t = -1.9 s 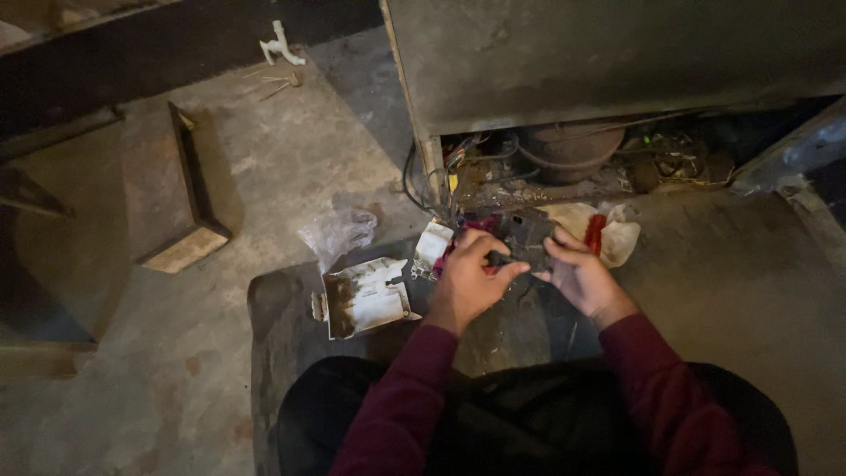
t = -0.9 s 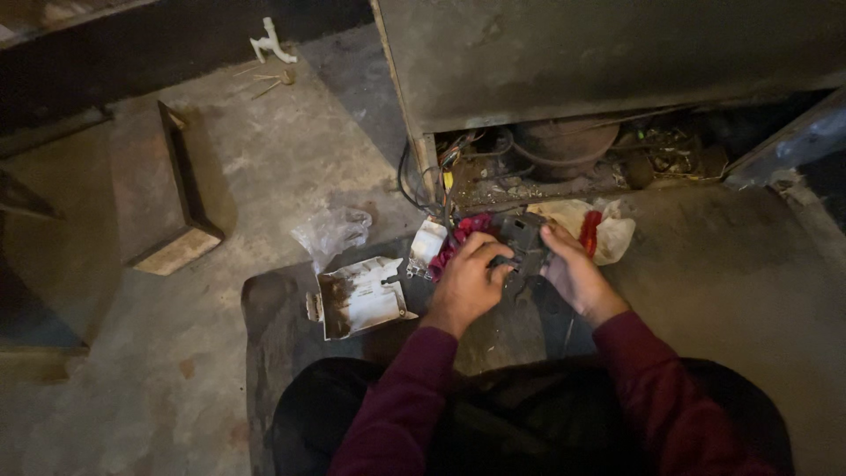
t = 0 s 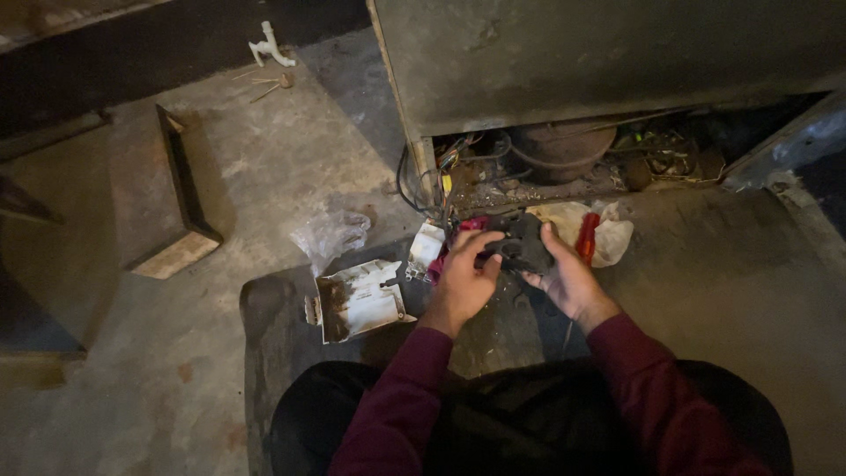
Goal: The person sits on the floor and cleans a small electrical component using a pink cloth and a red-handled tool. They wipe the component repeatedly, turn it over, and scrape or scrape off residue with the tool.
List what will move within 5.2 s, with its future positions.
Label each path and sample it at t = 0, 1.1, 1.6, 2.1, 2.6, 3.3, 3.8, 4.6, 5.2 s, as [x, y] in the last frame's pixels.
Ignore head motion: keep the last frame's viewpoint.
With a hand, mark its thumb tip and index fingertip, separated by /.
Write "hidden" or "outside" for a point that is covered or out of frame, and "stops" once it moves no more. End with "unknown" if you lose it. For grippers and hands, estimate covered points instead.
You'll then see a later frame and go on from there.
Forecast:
black plastic cover: [518, 246] [478, 244] [479, 242] [474, 237] [447, 231] [431, 230] [430, 228] [398, 229] [458, 259]
small white wired electrical component: hidden [502, 251] [500, 250] [505, 241] [517, 220] [517, 220] [522, 251] [535, 237] [535, 237]
pink cloth: [452, 243] [452, 243] [452, 243] [452, 243] [452, 243] [452, 243] [452, 243] [452, 243] [536, 284]
left hand: [502, 258]/[501, 233] [462, 240]/[471, 239] [480, 241]/[477, 231] [460, 233]/[471, 237] [440, 235]/[450, 234] [405, 231]/[425, 226] [410, 227]/[423, 220] [397, 231]/[365, 233] [457, 260]/[451, 252]
right hand: [552, 225]/[530, 228] [504, 272]/[507, 232] [502, 271]/[504, 231] [506, 266]/[511, 223] [581, 215]/[577, 214] [565, 227]/[571, 211] [536, 260]/[542, 236] [479, 309]/[468, 256] [548, 244]/[544, 243]

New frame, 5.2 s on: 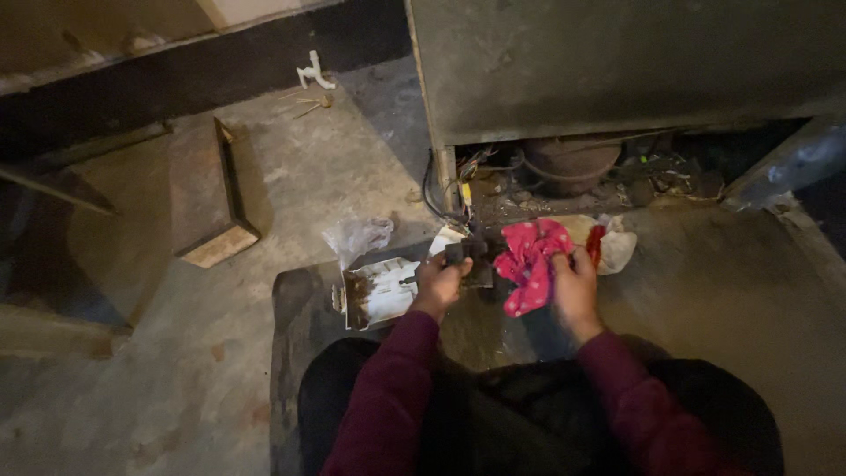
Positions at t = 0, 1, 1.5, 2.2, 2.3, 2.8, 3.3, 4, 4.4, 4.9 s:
black plastic cover: [469, 260] [461, 250] [476, 265] [469, 256] [467, 254] [482, 260] [484, 257] [489, 253] [503, 255] [503, 259]
pink cloth: [531, 260] [525, 263] [517, 259] [538, 236] [505, 250] [524, 241] [530, 262] [548, 256] [534, 268] [544, 266]
left hand: [469, 261]/[464, 254] [448, 232]/[454, 232] [465, 245]/[476, 246] [447, 237]/[451, 238] [454, 237]/[457, 237] [480, 251]/[468, 240] [485, 251]/[472, 239] [488, 254]/[474, 238] [505, 264]/[492, 240] [517, 284]/[489, 239]
right hand: [555, 248]/[551, 248] [528, 286]/[516, 264] [505, 293]/[500, 285] [524, 264]/[517, 246] [495, 289]/[483, 272] [515, 263]/[516, 247] [512, 262]/[532, 249] [549, 244]/[543, 242] [537, 248]/[525, 252] [544, 246]/[536, 234]

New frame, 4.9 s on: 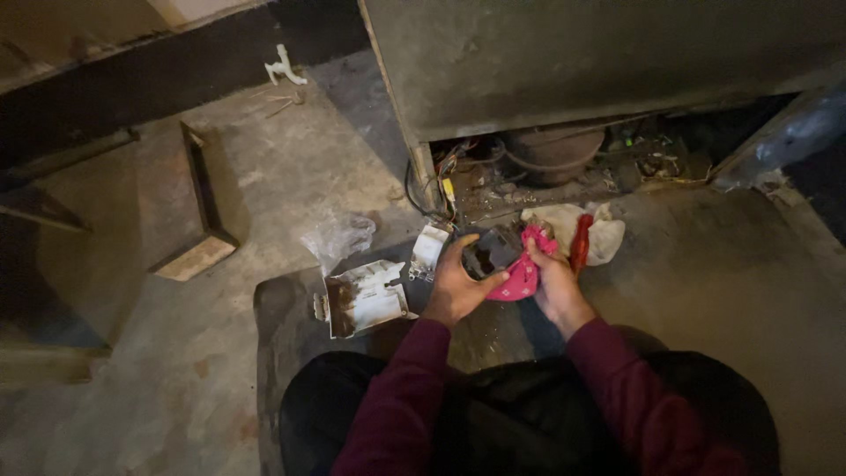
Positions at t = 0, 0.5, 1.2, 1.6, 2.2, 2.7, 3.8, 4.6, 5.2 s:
black plastic cover: [490, 253] [475, 252] [477, 258] [485, 245] [482, 244] [468, 252] [486, 268] [419, 278] [419, 278]
small white wired electrical component: [525, 230] [525, 230] [525, 230] [525, 230] [525, 230] [525, 230] [525, 230] [525, 230] [495, 256]
pink cloth: [524, 267] [500, 261] [505, 245] [519, 240] [519, 251] [500, 262] [504, 264] [549, 253] [538, 276]
left hand: [505, 278]/[475, 233] [482, 268]/[461, 232] [481, 285]/[486, 241] [469, 286]/[499, 252] [491, 254]/[469, 224] [483, 267]/[455, 231] [487, 291]/[475, 248] [466, 273]/[453, 231] [508, 280]/[487, 238]
right hand: [531, 238]/[524, 226] [509, 280]/[491, 252] [521, 259]/[515, 236] [510, 245]/[525, 219] [517, 251]/[520, 233] [506, 270]/[498, 247] [522, 276]/[506, 255] [539, 238]/[542, 233] [527, 241]/[518, 253]

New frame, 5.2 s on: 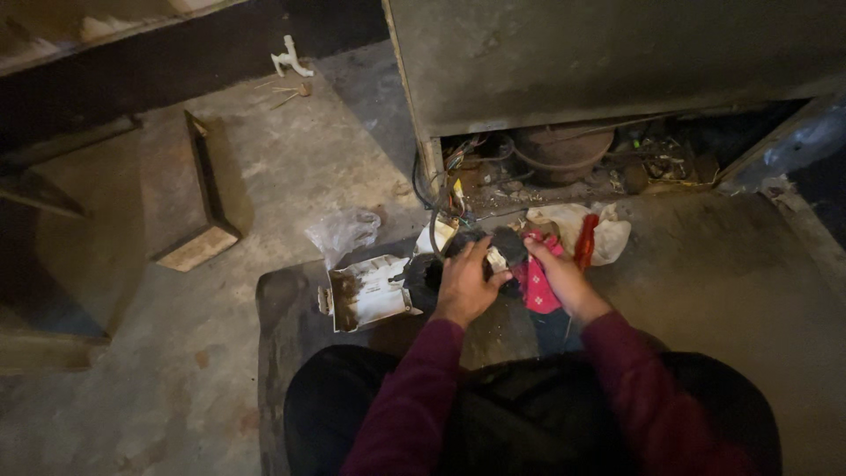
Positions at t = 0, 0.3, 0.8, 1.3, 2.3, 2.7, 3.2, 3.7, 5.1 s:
pink cloth: [541, 276] [543, 238] [541, 235] [509, 249] [513, 251] [540, 239] [526, 248] [542, 255] [561, 248]
left hand: [511, 280]/[490, 238] [506, 278]/[491, 242] [507, 281]/[500, 244] [499, 279]/[489, 226] [502, 274]/[497, 227] [506, 263]/[486, 230] [504, 268]/[496, 242] [498, 278]/[503, 242] [484, 245]/[482, 235]
right hand: [530, 241]/[521, 253] [549, 231]/[534, 222] [547, 232]/[542, 225] [523, 251]/[524, 232] [513, 259]/[519, 245] [536, 240]/[538, 231] [521, 246]/[524, 241] [541, 231]/[534, 230] [578, 227]/[564, 224]

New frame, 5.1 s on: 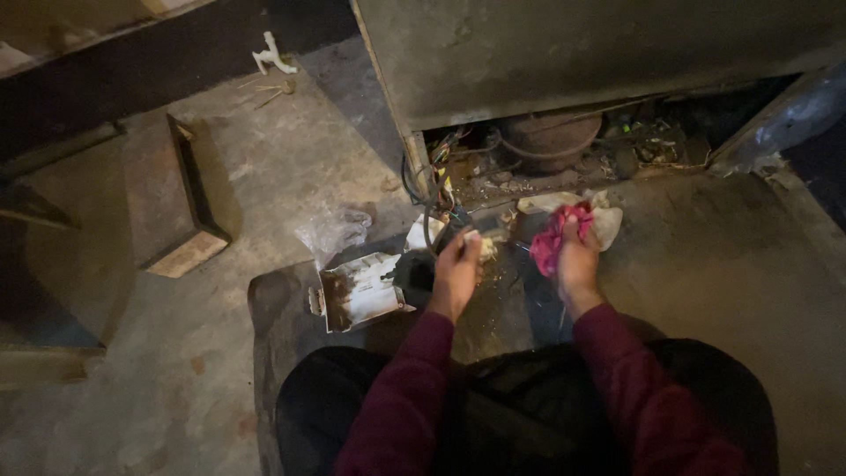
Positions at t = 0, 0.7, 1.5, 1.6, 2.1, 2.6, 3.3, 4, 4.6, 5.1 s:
pink cloth: [556, 238] [508, 231] [508, 240] [508, 241] [508, 243] [512, 234] [509, 230] [552, 213] [507, 234] [560, 219]
left hand: [478, 238]/[476, 228] [481, 237]/[495, 257] [474, 242]/[486, 250] [475, 241]/[487, 251] [479, 242]/[489, 253] [477, 242]/[485, 248] [496, 255]/[477, 239] [491, 246]/[466, 232] [505, 260]/[476, 237] [499, 249]/[472, 235]
right hand: [574, 217]/[560, 214] [516, 244]/[518, 226] [503, 251]/[508, 230] [513, 249]/[514, 229] [505, 245]/[504, 236] [512, 234]/[517, 215] [506, 238]/[517, 220] [551, 234]/[557, 214] [517, 249]/[518, 225] [559, 213]/[559, 206]

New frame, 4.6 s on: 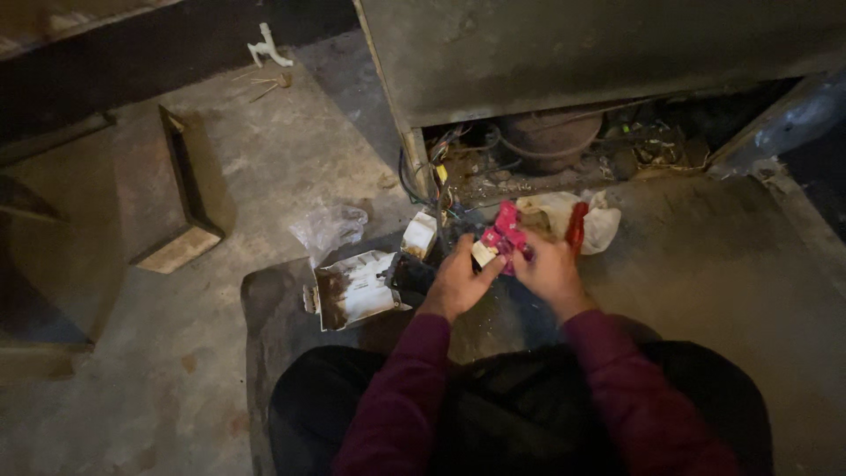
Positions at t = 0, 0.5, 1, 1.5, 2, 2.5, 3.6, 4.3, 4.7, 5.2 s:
small white wired electrical component: [484, 250] [481, 240] [487, 256] [480, 242] [477, 245] [473, 245] [479, 233] [486, 254] [468, 242] [477, 253]
pink cloth: [505, 234] [558, 219] [507, 233] [514, 229] [507, 245] [506, 246] [519, 238] [515, 238] [524, 233] [505, 245]
left hand: [503, 260]/[474, 237] [497, 249]/[470, 235] [509, 267]/[490, 244] [482, 231]/[470, 228] [490, 237]/[471, 236] [484, 232]/[465, 237] [460, 226]/[479, 241] [479, 235]/[489, 255] [456, 230]/[470, 246] [469, 235]/[480, 253]
right hand: [515, 250]/[517, 225] [558, 214]/[557, 207] [512, 245]/[515, 227] [514, 230]/[511, 226] [498, 253]/[500, 244] [507, 240]/[508, 240] [543, 225]/[527, 216] [506, 250]/[509, 221] [526, 246]/[523, 217] [506, 253]/[505, 235]

